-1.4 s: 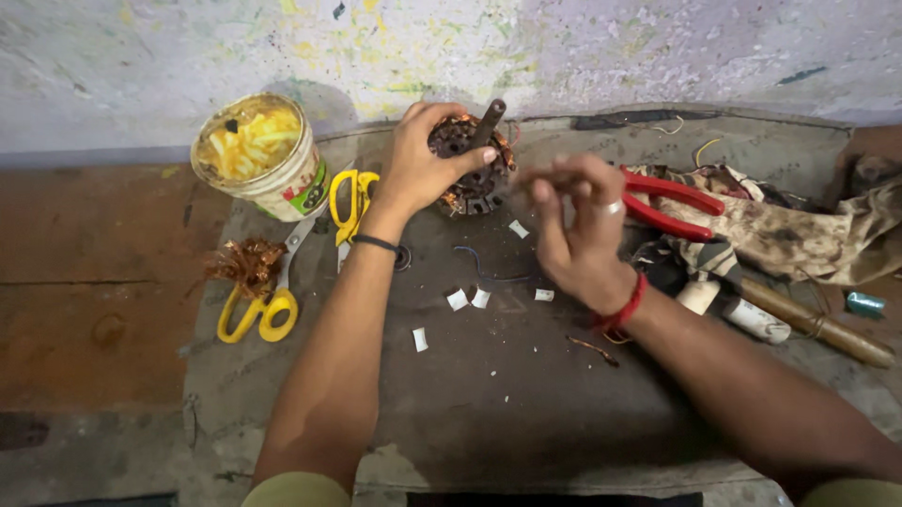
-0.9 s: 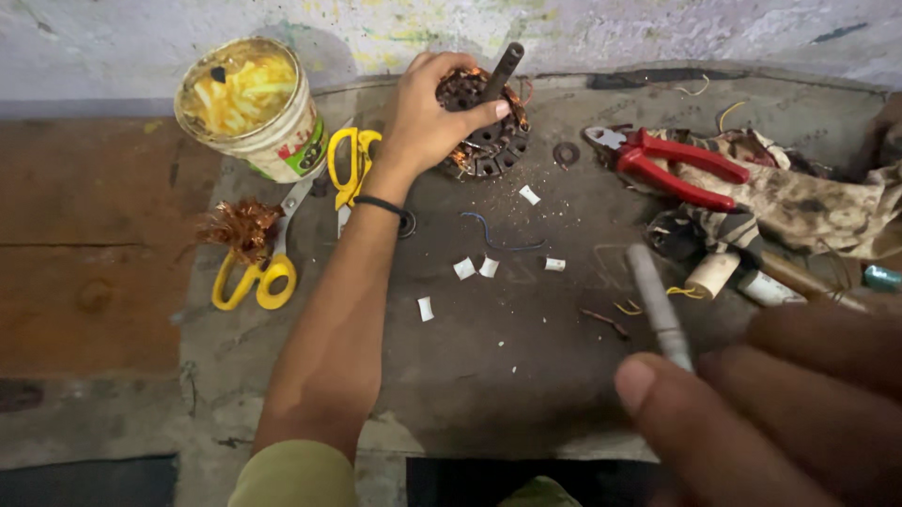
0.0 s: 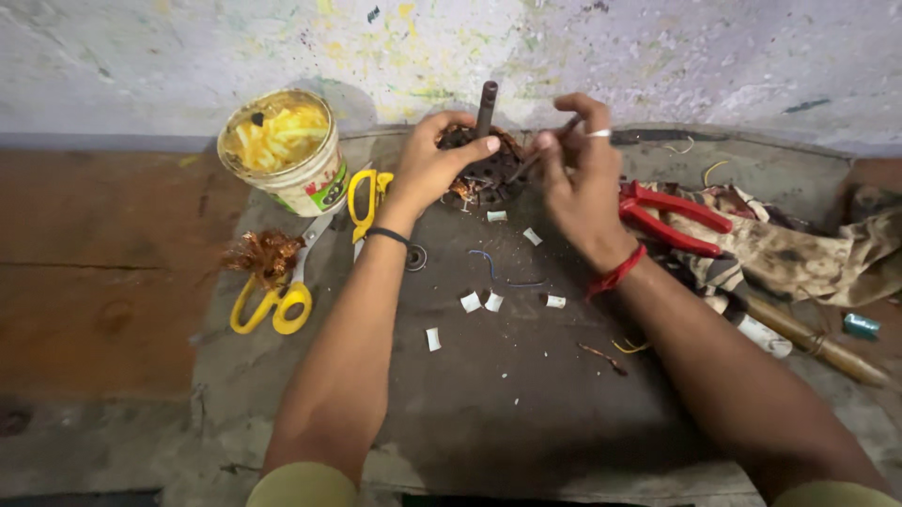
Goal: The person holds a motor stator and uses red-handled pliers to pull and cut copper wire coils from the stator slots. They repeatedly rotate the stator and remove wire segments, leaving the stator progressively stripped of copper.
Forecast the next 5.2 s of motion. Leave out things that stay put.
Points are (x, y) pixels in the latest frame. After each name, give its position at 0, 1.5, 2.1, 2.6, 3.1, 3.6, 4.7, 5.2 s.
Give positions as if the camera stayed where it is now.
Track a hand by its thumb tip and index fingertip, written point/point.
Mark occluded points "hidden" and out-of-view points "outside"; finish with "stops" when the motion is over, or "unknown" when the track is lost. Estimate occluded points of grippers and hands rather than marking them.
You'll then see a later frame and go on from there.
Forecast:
motor stator with copper coils: (481, 165) (479, 163) (482, 165) (482, 164) (480, 168) (480, 166) (492, 150) (500, 135)
left hand: (491, 144)/(473, 125) (496, 144)/(472, 123) (503, 154)/(477, 123) (505, 157)/(477, 117) (451, 127)/(444, 127) (460, 121)/(451, 151) (451, 92)/(459, 101) (467, 102)/(452, 83)
right hand: (548, 134)/(568, 104) (536, 150)/(553, 108) (526, 153)/(545, 119) (543, 138)/(562, 123) (526, 183)/(530, 172) (478, 231)/(510, 206) (488, 174)/(497, 201) (536, 154)/(511, 197)

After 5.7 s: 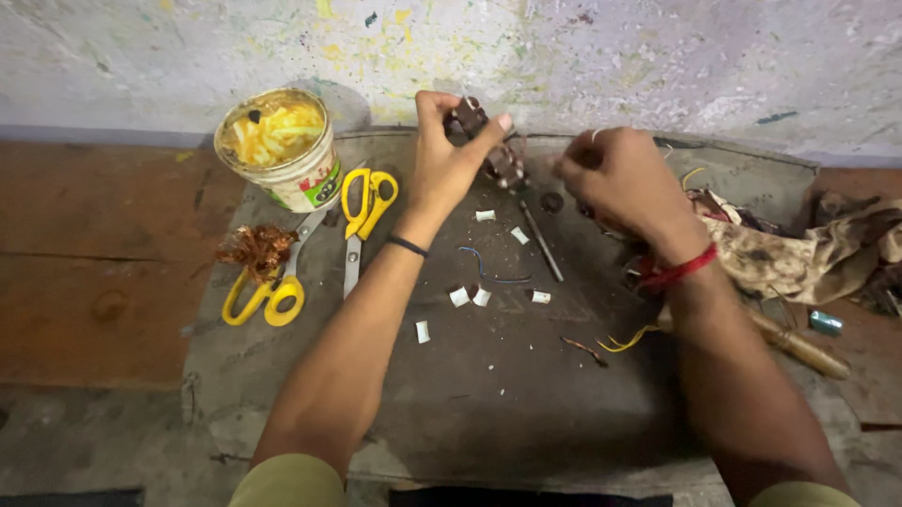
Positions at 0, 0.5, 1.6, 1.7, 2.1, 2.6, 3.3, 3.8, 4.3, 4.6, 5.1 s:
motor stator with copper coils: (488, 144) (493, 156) (404, 120) (399, 115) (441, 131) (450, 136) (466, 146) (464, 145) (453, 135) (458, 135) (461, 138)
red-handled cutting pliers: (620, 221) (619, 202) (583, 185) (555, 218) (510, 252) (511, 252) (519, 262) (507, 266) (505, 256) stops
left hand: (503, 124)/(454, 103) (491, 138)/(472, 102) (350, 117)/(358, 113) (346, 115)/(348, 119) (398, 125)/(402, 112) (417, 141)/(427, 76) (440, 125)/(461, 93) (428, 98)/(434, 90) (412, 92)/(415, 83) (417, 93)/(420, 82) (428, 96)/(429, 85)
right hand: (557, 165)/(576, 170) (612, 213)/(645, 210) (606, 200)/(551, 174) (584, 231)/(526, 202) (551, 275)/(486, 246) (548, 272)/(488, 247) (529, 281)/(503, 283) (523, 287)/(492, 283) (522, 278)/(487, 265) (519, 278)/(503, 274) (520, 274)/(492, 267)

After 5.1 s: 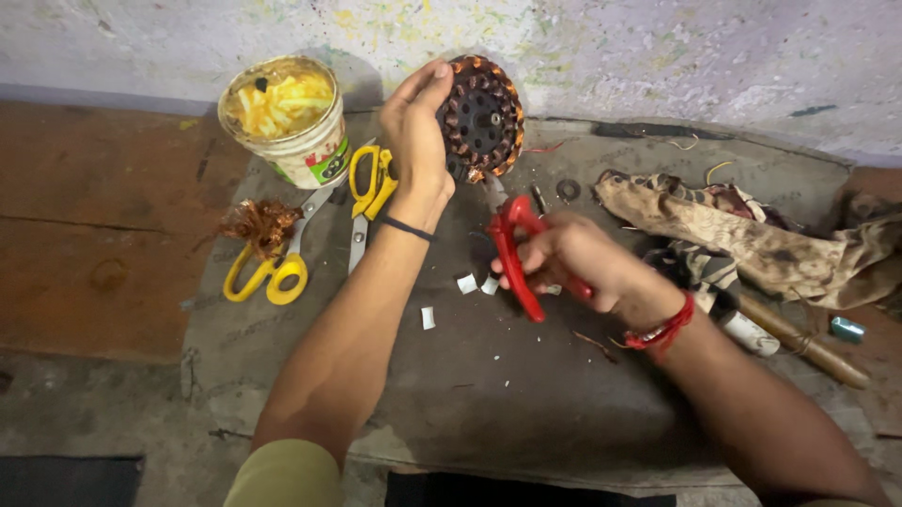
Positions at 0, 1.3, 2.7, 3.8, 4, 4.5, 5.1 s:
left hand: (443, 72)/(444, 60) (421, 68)/(422, 58) (418, 73)/(417, 62) (456, 71)/(459, 79) (450, 79)/(448, 78) (442, 78)/(443, 70) (447, 77)/(443, 81)
right hand: (530, 261)/(501, 253) (510, 273)/(484, 255) (514, 275)/(483, 249) (491, 273)/(481, 264) (489, 261)/(486, 271) (524, 281)/(512, 265) (526, 269)/(515, 278)

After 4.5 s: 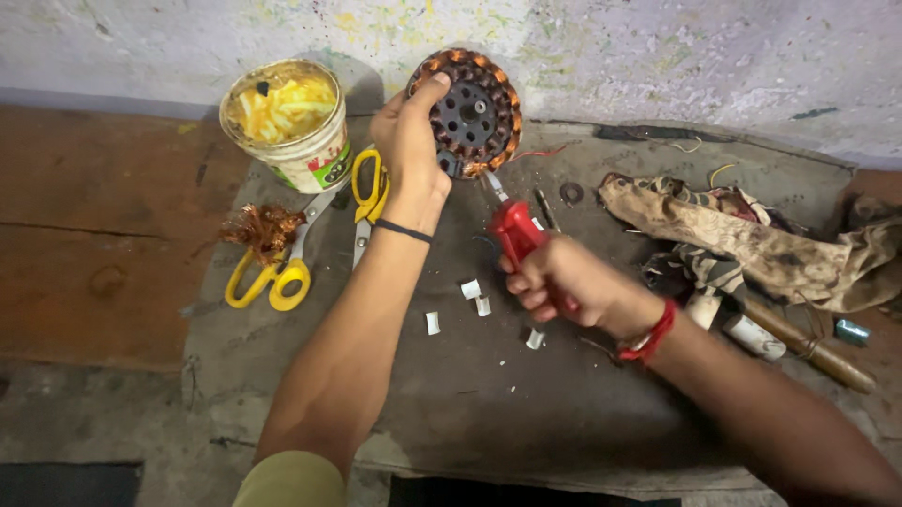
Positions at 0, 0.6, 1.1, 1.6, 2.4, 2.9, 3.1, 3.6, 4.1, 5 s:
motor stator with copper coils: (465, 113) (464, 110) (461, 106) (463, 101) (469, 106) (480, 107) (482, 107) (485, 106) (471, 110) (506, 117)
left hand: (441, 79)/(442, 71) (446, 79)/(442, 82) (443, 76)/(439, 77) (445, 77)/(440, 73) (455, 77)/(453, 73) (472, 83)/(463, 67) (475, 82)/(467, 62) (472, 82)/(465, 66) (446, 77)/(444, 70) (503, 107)/(493, 82)
right hand: (524, 283)/(512, 267) (527, 271)/(515, 281) (520, 270)/(490, 265) (516, 286)/(483, 265) (529, 277)/(502, 265) (533, 269)/(509, 269) (533, 269)/(504, 263) (529, 273)/(500, 261) (534, 273)/(497, 258) (530, 261)/(512, 261)

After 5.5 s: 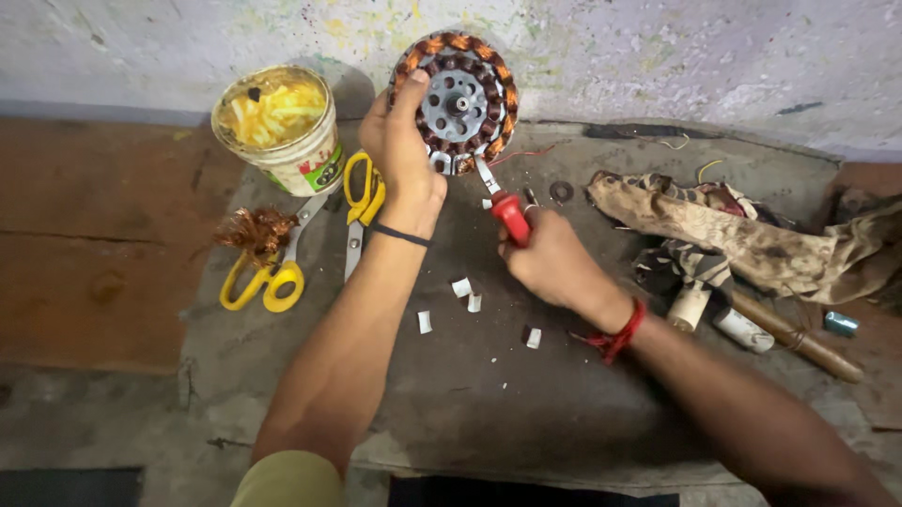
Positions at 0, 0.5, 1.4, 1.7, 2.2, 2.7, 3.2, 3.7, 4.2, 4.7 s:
motor stator with copper coils: (455, 103) (462, 106) (431, 103) (442, 108) (461, 101) (467, 106) (459, 104) (501, 120) (452, 111) (454, 109)
red-handled cutting pliers: (510, 217) (525, 225) (561, 192) (535, 231) (528, 240) (525, 235) (517, 219) (612, 236) (575, 202) (520, 237)
left hand: (416, 76)/(420, 69) (426, 76)/(429, 70) (383, 83)/(394, 74) (392, 77)/(399, 69) (418, 76)/(427, 71) (423, 72)/(435, 74) (421, 71)/(425, 76) (451, 82)/(466, 73) (404, 81)/(418, 69) (408, 87)/(417, 69)
right hand: (505, 243)/(514, 240) (528, 260)/(506, 244) (561, 242)/(549, 222) (541, 260)/(502, 244) (530, 272)/(500, 262) (514, 259)/(506, 247) (518, 249)/(522, 213) (631, 290)/(581, 292) (577, 224)/(535, 190) (520, 213)/(494, 233)

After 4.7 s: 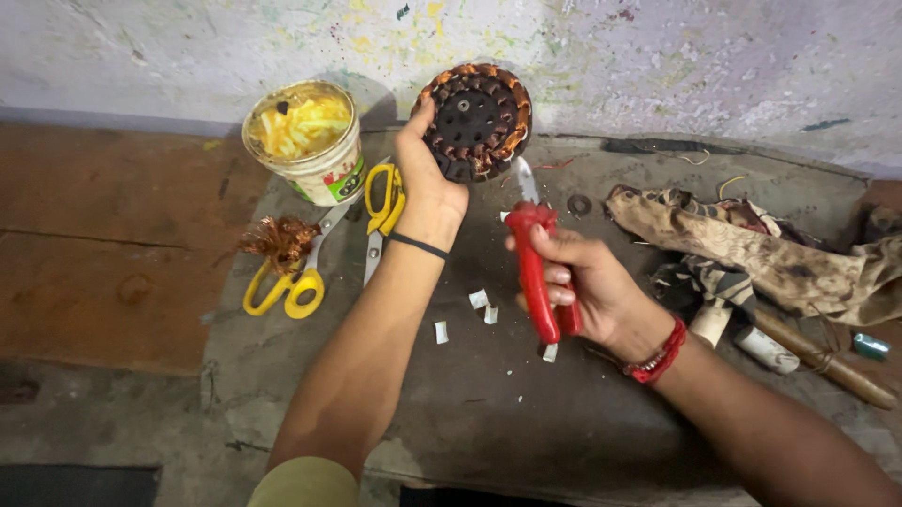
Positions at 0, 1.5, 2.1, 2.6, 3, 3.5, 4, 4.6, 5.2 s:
motor stator with copper coils: (474, 123) (486, 129) (483, 124) (495, 126) (499, 127) (499, 121) (514, 123) (507, 123) (481, 127)
red-handled cutting pliers: (537, 249) (528, 253) (545, 253) (541, 257) (537, 262) (548, 255) (556, 254) (549, 260) (588, 223)
left hand: (429, 101)/(439, 83) (458, 107)/(455, 99) (458, 95)/(447, 97) (469, 97)/(461, 92) (473, 98)/(468, 88) (480, 100)/(463, 100) (494, 105)/(475, 107) (475, 102)/(468, 96) (443, 107)/(444, 96)
right hand: (538, 226)/(511, 245) (548, 288)/(499, 243) (565, 278)/(517, 244) (550, 278)/(513, 254) (554, 290)/(510, 257) (569, 286)/(513, 252) (568, 276)/(528, 254) (564, 285)/(515, 262) (597, 239)/(550, 213)

